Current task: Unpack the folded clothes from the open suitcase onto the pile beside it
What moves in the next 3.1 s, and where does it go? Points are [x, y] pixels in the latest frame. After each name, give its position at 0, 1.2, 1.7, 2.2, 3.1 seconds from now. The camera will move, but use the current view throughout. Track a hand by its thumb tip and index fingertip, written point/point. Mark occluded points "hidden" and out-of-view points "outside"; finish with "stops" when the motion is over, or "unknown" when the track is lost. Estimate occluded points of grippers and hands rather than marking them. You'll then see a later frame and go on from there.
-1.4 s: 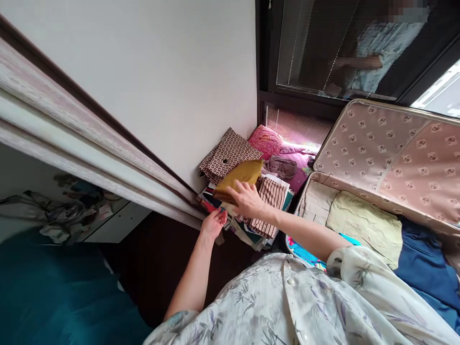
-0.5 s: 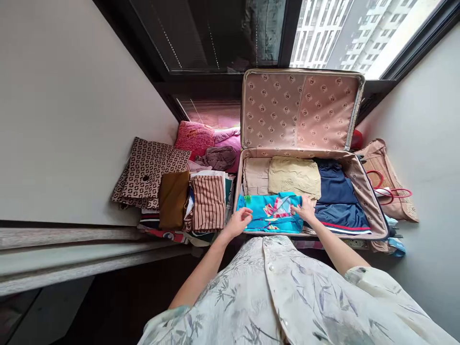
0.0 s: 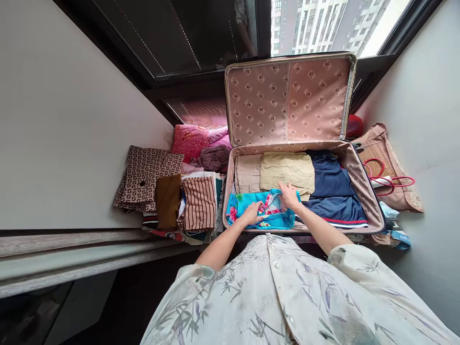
turquoise floral garment: [263, 210] hidden [219, 190] [163, 193] [167, 192]
right hand: [281, 196]/[276, 187] [304, 215]/[299, 215] [300, 212]/[297, 212] [289, 211]/[287, 212] [281, 187]/[280, 179]

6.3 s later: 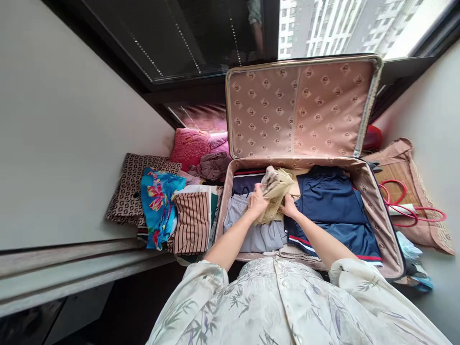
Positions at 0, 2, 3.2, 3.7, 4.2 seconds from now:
pale yellow folded garment: [277, 192] [236, 177] [236, 177] [236, 177] hidden
plain navy shorts: [328, 196] [259, 191] [260, 192] [259, 192] hidden
navy shorts with red and white stripe: [344, 241] [344, 241] [329, 229] [295, 210] [260, 191]
left hand: [268, 198]/[260, 185] [248, 189]/[246, 186] [248, 196]/[245, 192] [248, 196]/[246, 191] [236, 184]/[242, 187]
right hand: [277, 203]/[277, 192] [253, 211]/[255, 203] [328, 224]/[323, 222] unknown

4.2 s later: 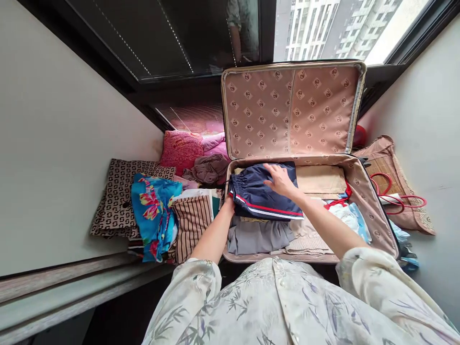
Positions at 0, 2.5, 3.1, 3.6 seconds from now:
navy shorts with red and white stripe: [265, 191] [200, 162] [207, 170] [207, 170]
gray folded shorts: [260, 236] [260, 236] [260, 225] [266, 232]
left hand: [237, 185]/[243, 188] [197, 162]/[193, 151] [254, 217]/[255, 203] [254, 241]/[260, 236]
right hand: [265, 180]/[264, 166] [307, 251]/[303, 247] [304, 250]/[299, 245] [301, 251]/[296, 247]

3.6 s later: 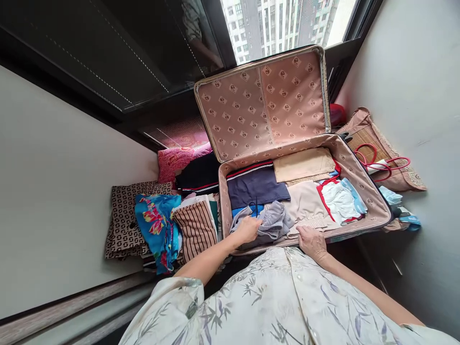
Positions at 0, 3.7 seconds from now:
gray folded shorts: [264, 222] [185, 177]
left hand: [256, 233]/[261, 228] [170, 187]/[161, 184]

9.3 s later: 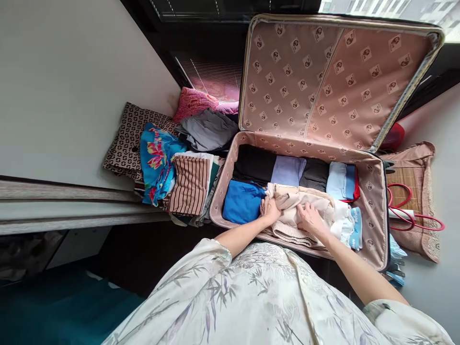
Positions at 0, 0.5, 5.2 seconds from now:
light beige folded trousers: [296, 213] [298, 213] [189, 131]
left hand: [283, 211]/[279, 202] [282, 213]/[282, 201] [241, 202]/[241, 196]
right hand: [300, 224]/[299, 208] [301, 224]/[299, 208] [282, 216]/[282, 206]

